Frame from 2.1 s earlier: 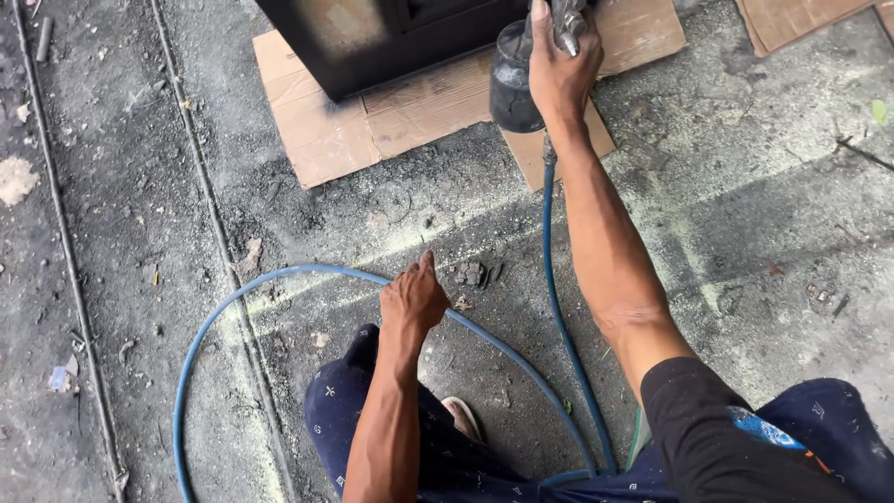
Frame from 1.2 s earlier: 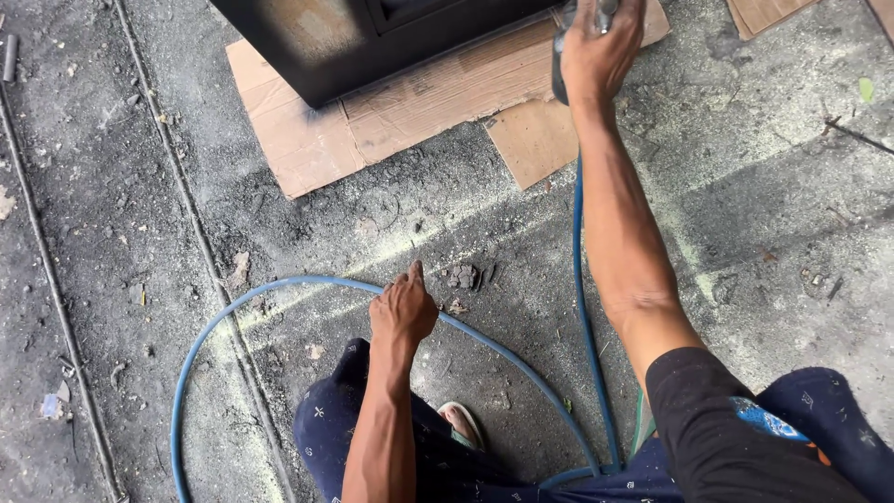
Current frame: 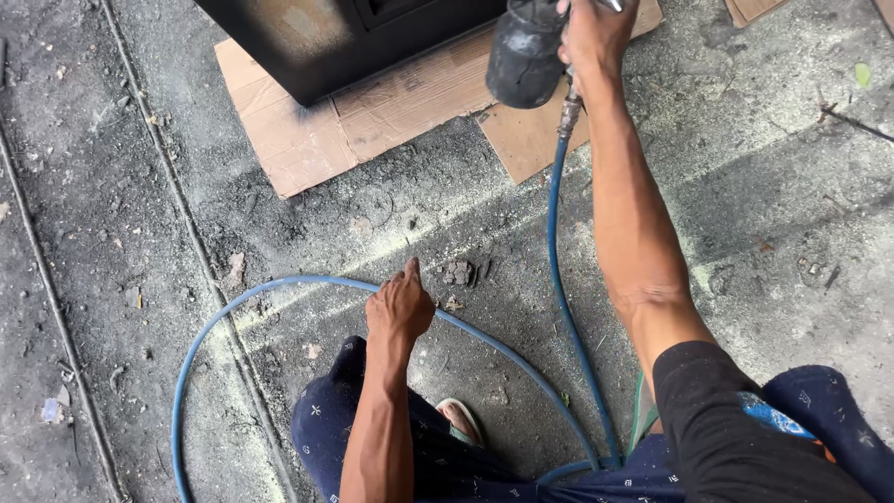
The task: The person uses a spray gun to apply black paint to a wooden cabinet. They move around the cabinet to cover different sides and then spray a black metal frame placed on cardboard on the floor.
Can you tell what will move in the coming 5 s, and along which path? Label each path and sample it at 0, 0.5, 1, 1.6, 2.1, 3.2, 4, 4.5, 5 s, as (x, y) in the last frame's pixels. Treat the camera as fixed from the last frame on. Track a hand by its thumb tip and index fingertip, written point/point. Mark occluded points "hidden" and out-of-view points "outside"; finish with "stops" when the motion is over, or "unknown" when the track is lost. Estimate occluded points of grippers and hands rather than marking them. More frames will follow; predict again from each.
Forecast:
spray gun with black paint cup: (536, 39) (581, 34) (501, 53) (406, 76) (323, 124) (615, 4) (317, 132) (338, 127) (379, 111)
left hand: (411, 283)/(409, 261) (409, 295)/(414, 263) (410, 284)/(410, 265) (401, 287)/(402, 271) (391, 292)/(390, 267) (416, 273)/(412, 252) (383, 298)/(378, 270) stops

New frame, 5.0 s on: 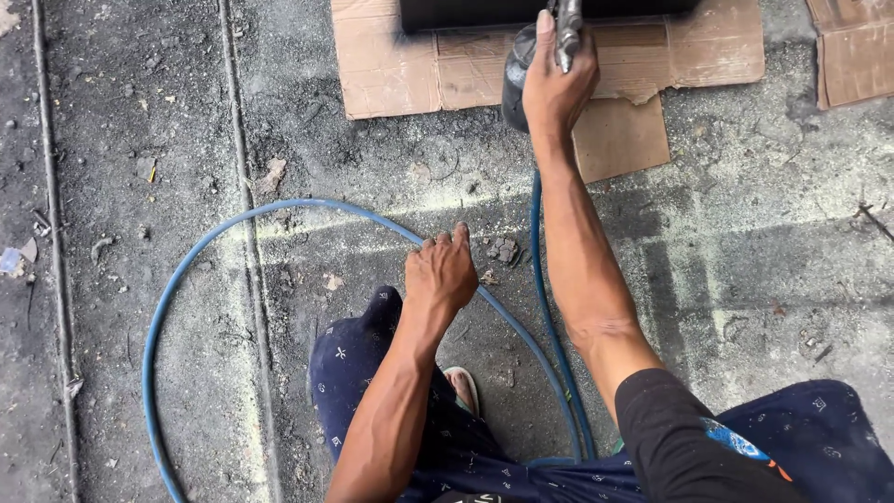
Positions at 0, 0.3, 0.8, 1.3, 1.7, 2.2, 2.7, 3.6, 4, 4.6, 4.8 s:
spray gun with black paint cup: (539, 59) (494, 62) (455, 68) (526, 52) (489, 57) (460, 77) (522, 67) (455, 93) (497, 86) (497, 85) (480, 90)
right hand: (544, 21)/(548, 26) (489, 37)/(505, 36) (469, 32)/(468, 37) (543, 6)/(570, 2) (491, 16)/(511, 9) (468, 41)/(468, 50) (528, 33)/(534, 43) (463, 66)/(461, 77) (506, 48)/(509, 65) (495, 59)/(507, 67) (476, 67)/(491, 73)

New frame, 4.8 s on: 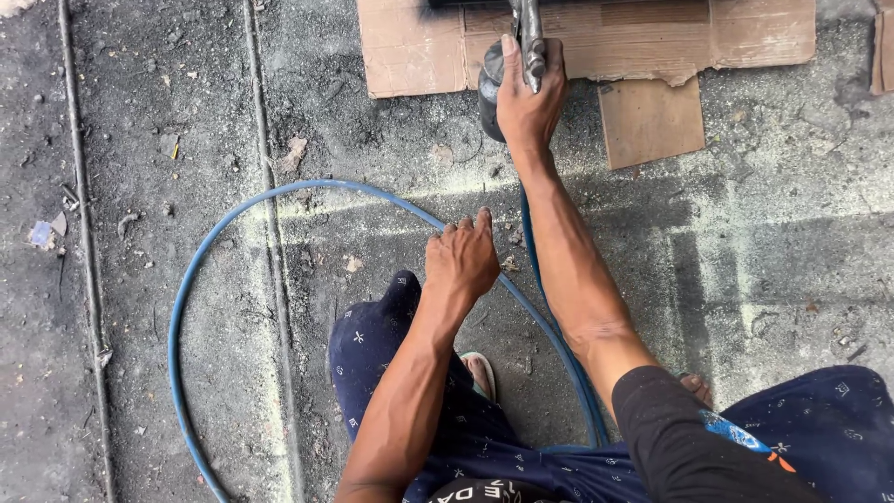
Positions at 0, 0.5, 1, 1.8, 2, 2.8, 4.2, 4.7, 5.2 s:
spray gun with black paint cup: (511, 67) (495, 74) (544, 64) (487, 77) (482, 81) (541, 74) (557, 193) (553, 189) (566, 202)
left hand: (481, 236)/(477, 206) (479, 236)/(476, 207) (482, 236)/(479, 212) (480, 234)/(477, 202) (478, 235)/(475, 203) (481, 232)/(480, 204) (590, 246)/(564, 248) (407, 190)/(408, 175) (321, 186)/(309, 184)
right hand: (509, 41)/(524, 48) (502, 45)/(505, 52) (550, 30)/(564, 37) (485, 54)/(496, 62) (486, 53)/(490, 57) (548, 40)/(553, 46) (553, 199)/(557, 195) (537, 192)/(543, 197) (556, 200)/(565, 205)

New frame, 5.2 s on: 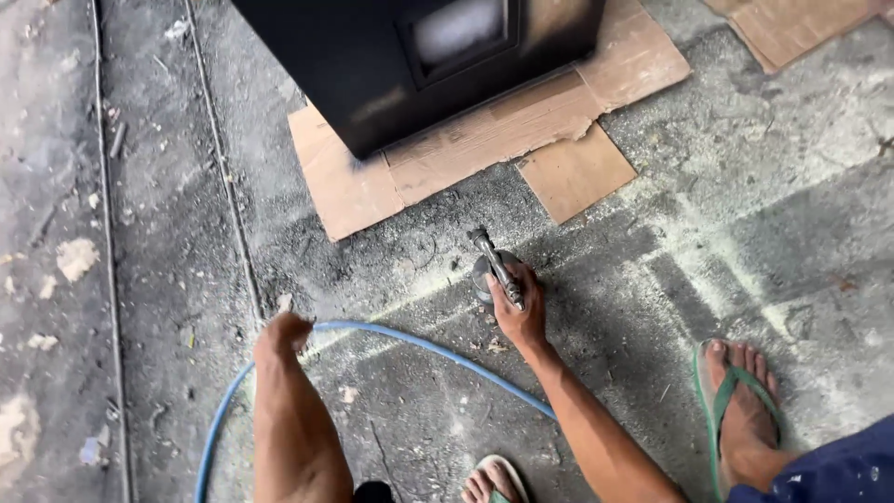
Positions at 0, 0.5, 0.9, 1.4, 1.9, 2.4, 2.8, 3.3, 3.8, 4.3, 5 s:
spray gun with black paint cup: (496, 272) (494, 276) (498, 276) (489, 273) (487, 282) (435, 207) (431, 191) (429, 187) (392, 207) (416, 202) (421, 202)
left hand: (302, 332)/(296, 332) (391, 246)/(388, 244) (373, 265)/(374, 269) (379, 227)/(390, 232) (370, 230)/(373, 231) (363, 253)/(365, 262) (361, 257)/(365, 269) (367, 258)/(368, 269) (361, 260)/(365, 273) stops
right hand: (485, 274)/(498, 275) (487, 278)/(497, 278) (491, 283)/(498, 275) (486, 274)/(497, 269) (485, 271)/(493, 273) (420, 195)/(430, 197) (421, 172)/(435, 175) (420, 164)/(437, 157) (382, 185)/(394, 178) (409, 172)/(427, 165) (412, 171)/(425, 164)

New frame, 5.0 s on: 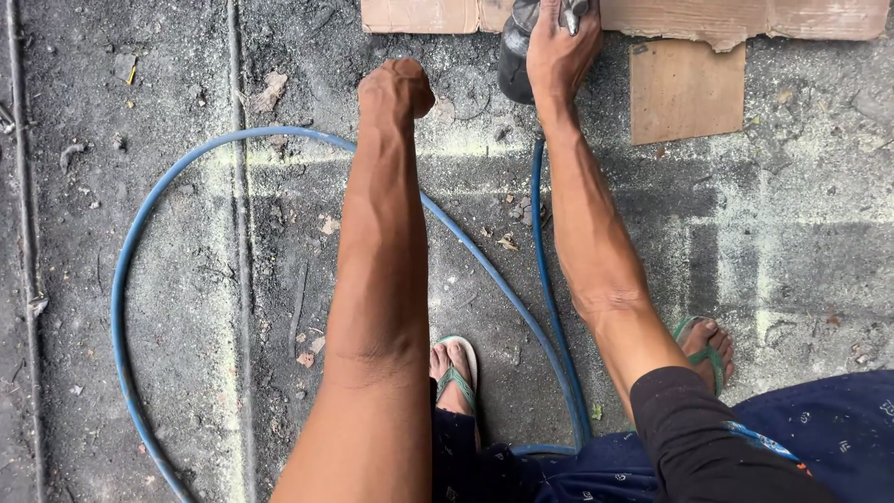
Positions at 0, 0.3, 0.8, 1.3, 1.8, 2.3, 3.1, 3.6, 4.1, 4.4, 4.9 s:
spray gun with black paint cup: (531, 42) (529, 41) (519, 39) (511, 48) (551, 48) (581, 45) (753, 127) (856, 43) (814, 38) (819, 36) outside
left hand: (404, 83)/(403, 99) (402, 82)/(401, 100) (403, 77)/(399, 98) (411, 72)/(405, 92) (416, 70)/(408, 93) (424, 56)/(415, 78) (422, 50)/(426, 51) (720, 191)/(711, 162) (643, 348)/(662, 272) (679, 373)/(690, 324) (666, 372)/(662, 313)
right hand: outside outside outside (516, 2)/outside (566, 8)/(568, 12) (598, 9)/(599, 21) (782, 93)/(767, 99) (881, 21)/(836, 42) (830, 17)/(806, 44) (842, 16)/(808, 43) outside

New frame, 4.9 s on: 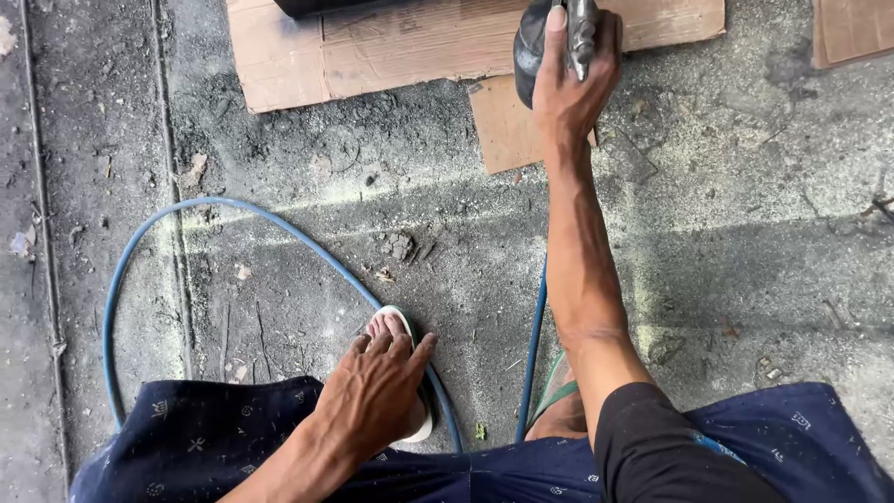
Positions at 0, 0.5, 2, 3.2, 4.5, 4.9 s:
spray gun with black paint cup: (552, 42) (556, 63) (572, 49) (571, 37) (581, 40) (555, 39)
right hand: (554, 16)/(563, 25) (555, 30)/(561, 55) (597, 8)/outside (578, 1)/outside (581, 6)/outside (555, 6)/outside

